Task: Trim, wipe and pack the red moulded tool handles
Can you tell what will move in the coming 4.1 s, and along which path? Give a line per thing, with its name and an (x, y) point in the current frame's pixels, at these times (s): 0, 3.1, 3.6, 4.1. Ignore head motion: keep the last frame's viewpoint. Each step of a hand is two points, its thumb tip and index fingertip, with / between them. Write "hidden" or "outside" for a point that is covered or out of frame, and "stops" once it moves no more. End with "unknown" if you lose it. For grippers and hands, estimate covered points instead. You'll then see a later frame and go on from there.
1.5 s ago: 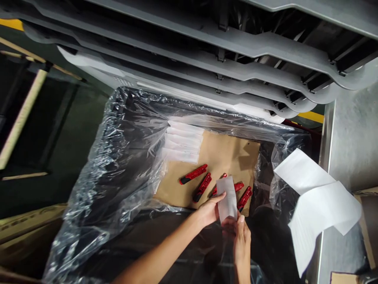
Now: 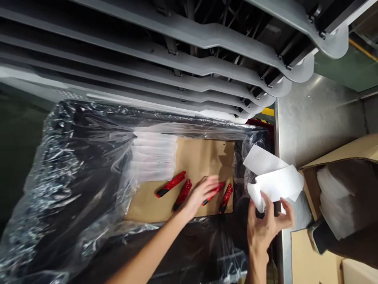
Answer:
red handle with black grip: (171, 185) (171, 185) (177, 188) (183, 191)
white foam sleeve: (276, 185) (199, 176) (162, 149) (187, 150)
left hand: (218, 175)/(222, 175) (196, 181)/(196, 179) (168, 161)/(170, 155) (186, 162)/(186, 162)
right hand: (255, 199)/(263, 194) (205, 179)/(205, 182) unknown

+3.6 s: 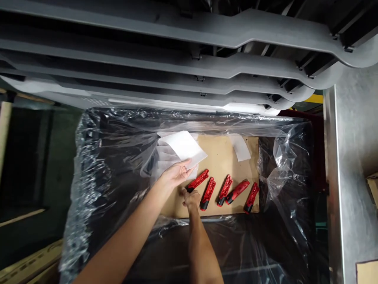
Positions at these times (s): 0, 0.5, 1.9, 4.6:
red handle with black grip: (202, 186) (209, 189) (237, 218) hidden
white foam sleeve: (185, 148) (211, 148) (239, 199) (178, 183)
left hand: (192, 160)/(193, 154) (210, 160)/(209, 160) (235, 203)/(233, 204) (201, 188)/(200, 184)

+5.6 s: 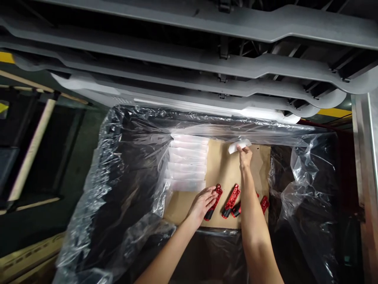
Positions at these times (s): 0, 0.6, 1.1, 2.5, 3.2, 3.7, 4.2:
red handle with black grip: (214, 201) (214, 201) hidden (224, 199) (229, 218) (238, 221) (234, 219)
white foam sleeve: (239, 146) (243, 210) (232, 186) (230, 164) (243, 184) (243, 191) (234, 208)
left hand: (212, 190)/(215, 188) (235, 221)/(233, 215) (229, 196)/(229, 197) (223, 168)/(223, 170) (239, 186)/(237, 188) (240, 206)/(240, 212) unknown
right hand: (239, 143)/(238, 145) (252, 190)/(252, 187) (232, 197)/(236, 192) (217, 214)/(219, 217) (224, 235)/(228, 238) (232, 235)/(249, 230) (237, 238)/(248, 227)

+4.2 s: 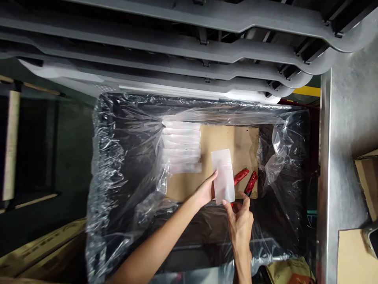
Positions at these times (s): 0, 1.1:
white foam sleeve: (223, 177) (224, 188)

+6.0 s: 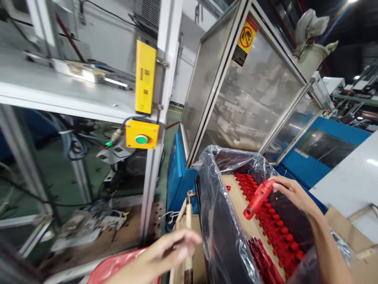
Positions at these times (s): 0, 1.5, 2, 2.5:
plain red moulded handle: (259, 198) hidden (236, 201) (236, 201)
plain red moulded handle: hidden hidden (265, 254) (266, 197)

